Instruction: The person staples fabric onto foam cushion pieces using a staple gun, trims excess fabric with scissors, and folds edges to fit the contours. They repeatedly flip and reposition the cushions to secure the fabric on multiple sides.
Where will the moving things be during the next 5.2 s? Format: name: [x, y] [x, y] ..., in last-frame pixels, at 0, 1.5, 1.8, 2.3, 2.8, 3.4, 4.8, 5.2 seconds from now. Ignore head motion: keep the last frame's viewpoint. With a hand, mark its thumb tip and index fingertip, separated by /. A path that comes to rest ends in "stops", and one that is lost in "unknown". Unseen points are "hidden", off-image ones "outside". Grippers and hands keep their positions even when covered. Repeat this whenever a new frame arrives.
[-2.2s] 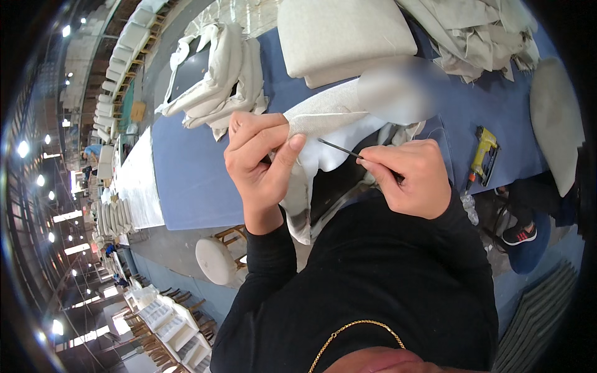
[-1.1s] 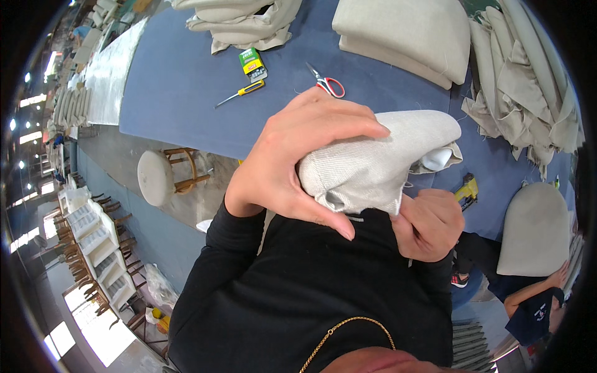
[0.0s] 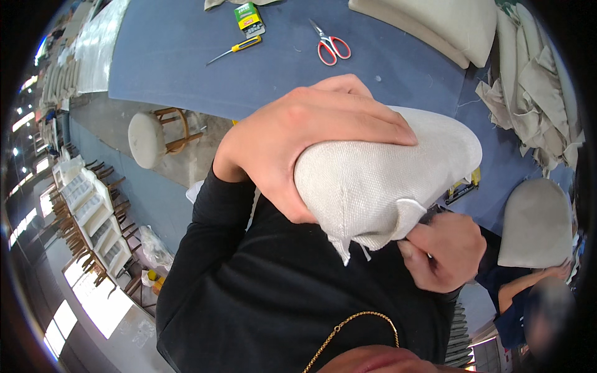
beige fabric seat cushion with black underside: [382, 173] [380, 187] [384, 180] [411, 186] [424, 202] [437, 210] [430, 222] [429, 217]
left hand: [319, 232]/[397, 141] [316, 225]/[403, 168] [318, 215]/[407, 155] [345, 213]/[436, 162] [369, 225]/[440, 205] [392, 235]/[410, 227] [371, 260]/[430, 240] [378, 253]/[413, 244]
right hand: [394, 244]/[399, 232] [385, 251]/[384, 253] [397, 249]/[398, 249] [410, 246]/[406, 249] [428, 254]/[419, 256] [422, 262]/[415, 260] [423, 276]/[415, 276] [428, 278]/[414, 282]

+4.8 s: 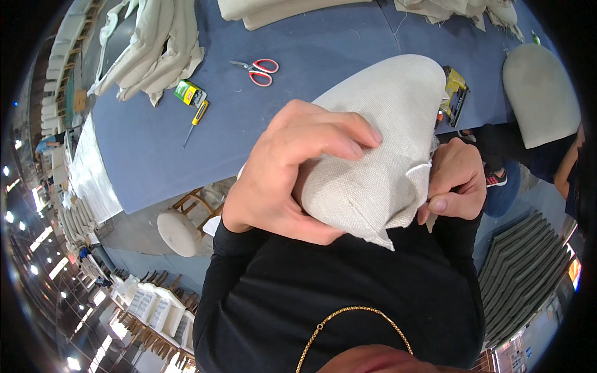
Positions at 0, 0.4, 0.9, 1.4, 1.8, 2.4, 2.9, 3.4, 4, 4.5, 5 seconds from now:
beige fabric seat cushion with black underside: [368, 145] [368, 141] [361, 141] [372, 139] [379, 137] [385, 128] [389, 117] [407, 116] [397, 112] [358, 78] [365, 66]
thin dark metal stuffing rod: hidden hidden hidden hidden [462, 60] [458, 42] [462, 40] [475, 40] [471, 34] [474, 27] outside
left hand: [351, 221]/[361, 161] [356, 211]/[352, 178] [359, 216]/[356, 190] [367, 208]/[377, 178] [374, 218]/[394, 171] [355, 236]/[393, 155] [357, 221]/[423, 162] [390, 180]/[459, 100] [402, 159]/[424, 56] [378, 116]/[401, 24] [304, 35]/outside
right hand: [427, 206]/[421, 211] [433, 204]/[425, 218] [440, 196]/[425, 217] [461, 187]/[451, 193] [449, 108]/[422, 91] [437, 104]/[431, 81] [431, 131]/[427, 56] [447, 89]/[439, 57] [438, 66]/[435, 58] [429, 90]/[459, 81] [476, 29]/[466, 35]

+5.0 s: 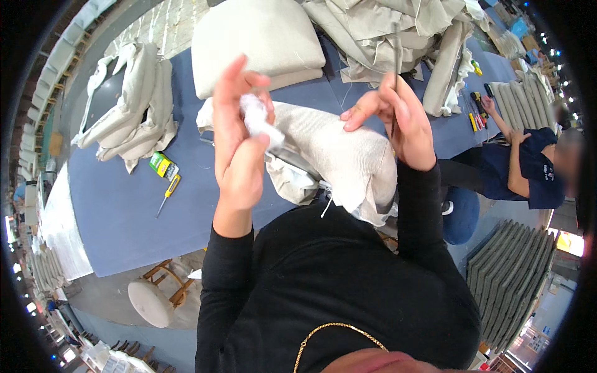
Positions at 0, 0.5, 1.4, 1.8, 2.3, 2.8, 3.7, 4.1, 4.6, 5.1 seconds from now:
beige fabric seat cushion with black underside: [312, 149] [311, 184] [311, 184] [311, 184] [311, 184] [311, 184] [302, 167] [314, 135] [301, 134] [298, 129]
thin dark metal stuffing rod: [397, 67] [372, 44] [274, 67] [266, 71] [254, 78] [191, 86] [232, 149] [251, 175] [322, 130] [333, 134]
wad of white fiber stuffing: [259, 121] [327, 72] [310, 71] [302, 78] [306, 79] [359, 85] hidden hidden hidden hidden
small tuft of white fiber stuffing: hidden hidden hidden hidden hidden [253, 71] [291, 67] [330, 149] [340, 130] hidden
left hand: [270, 135]/[232, 59] [335, 82]/outside [299, 69]/[288, 65] [299, 68]/[291, 71] [294, 62]/[282, 83] [230, 52]/[238, 70] [282, 63]/[272, 47] [315, 152]/[307, 135] [322, 143]/[322, 132] [321, 146]/[319, 142]
right hand: [388, 106]/[385, 109] [337, 65]/[349, 68] [316, 81]/[320, 60] [309, 78]/[297, 91] [309, 72]/[302, 98] [360, 84]/[354, 84] [346, 200]/[335, 159] [374, 111]/[376, 103] [356, 98]/[359, 94] [351, 98]/[353, 94]

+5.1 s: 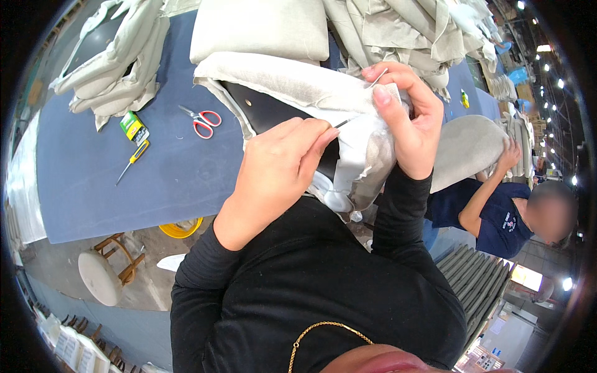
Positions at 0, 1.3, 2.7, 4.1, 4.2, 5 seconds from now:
beige fabric seat cushion with black underside: [303, 112] [299, 135] [293, 143] [272, 141] [270, 141] [327, 175]
thin dark metal stuffing rod: [342, 124] [312, 164] [303, 180] hidden hidden [334, 133]
left hand: [328, 134]/[325, 129] [304, 174]/[303, 161] [293, 186]/[296, 175] [219, 216]/[218, 210] [218, 212]/[216, 207] [329, 133]/[324, 133]
right hand: [373, 93]/[375, 91] [347, 191]/[364, 131] [333, 199]/[353, 141] [313, 189]/[322, 136] [309, 191]/[318, 139] [393, 151]/[387, 143]

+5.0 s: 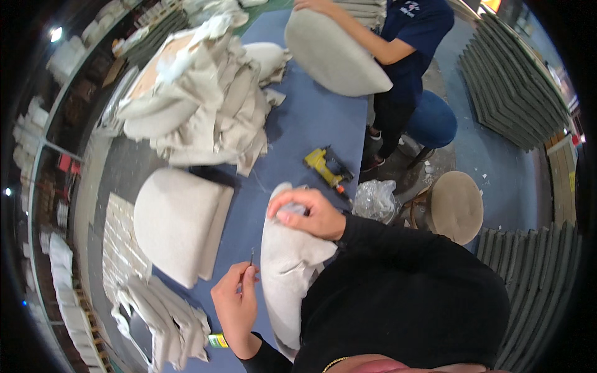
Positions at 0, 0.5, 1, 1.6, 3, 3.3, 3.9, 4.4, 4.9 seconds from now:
beige fabric seat cushion with black underside: [291, 266] [284, 247] [266, 233] [270, 231] [278, 270] [276, 270] [290, 304] [269, 280] [283, 262]
thin dark metal stuffing rod: [252, 261] [237, 190] hidden hidden hidden hidden hidden hidden hidden
wad of white fiber stuffing: [292, 209] [268, 205] [254, 187] [298, 153] hidden [306, 148] stops
left hand: [249, 268]/[250, 268] [242, 201]/[242, 203] [277, 247]/[208, 217] [278, 251]/[214, 232] [288, 310]/[245, 310] [286, 324]/[246, 317] [258, 356]/[242, 353] [303, 302]/[294, 296] [271, 328]/[275, 315]
right hand: [279, 219]/[274, 217] [257, 218]/[241, 201] [251, 169]/[247, 178] [296, 141]/[296, 142] [253, 203]/[255, 211] [265, 219]/[268, 228] [290, 227]/[294, 240] [270, 191]/[268, 191] [320, 191]/[322, 191]

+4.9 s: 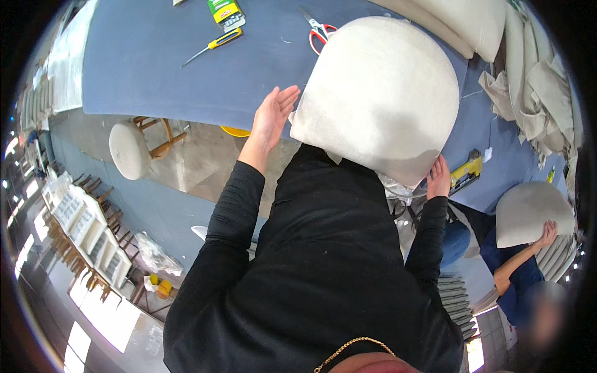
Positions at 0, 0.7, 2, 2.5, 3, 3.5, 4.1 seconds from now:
beige fabric seat cushion with black underside: [378, 101] [389, 109] [522, 161] [522, 156] [520, 152] [527, 155] [516, 139]
left hand: [279, 88]/[297, 86] [310, 65]/[315, 68] [469, 143]/[510, 133] [470, 133]/[510, 119] [468, 123]/[510, 109] [502, 135]/[526, 91] [518, 116]/[534, 75]
right hand: [446, 160]/[439, 153] [445, 149]/[429, 139] outside/[449, 372] outside/[448, 369] outside/[444, 363] [471, 309]/[471, 298] [445, 161]/[460, 161]

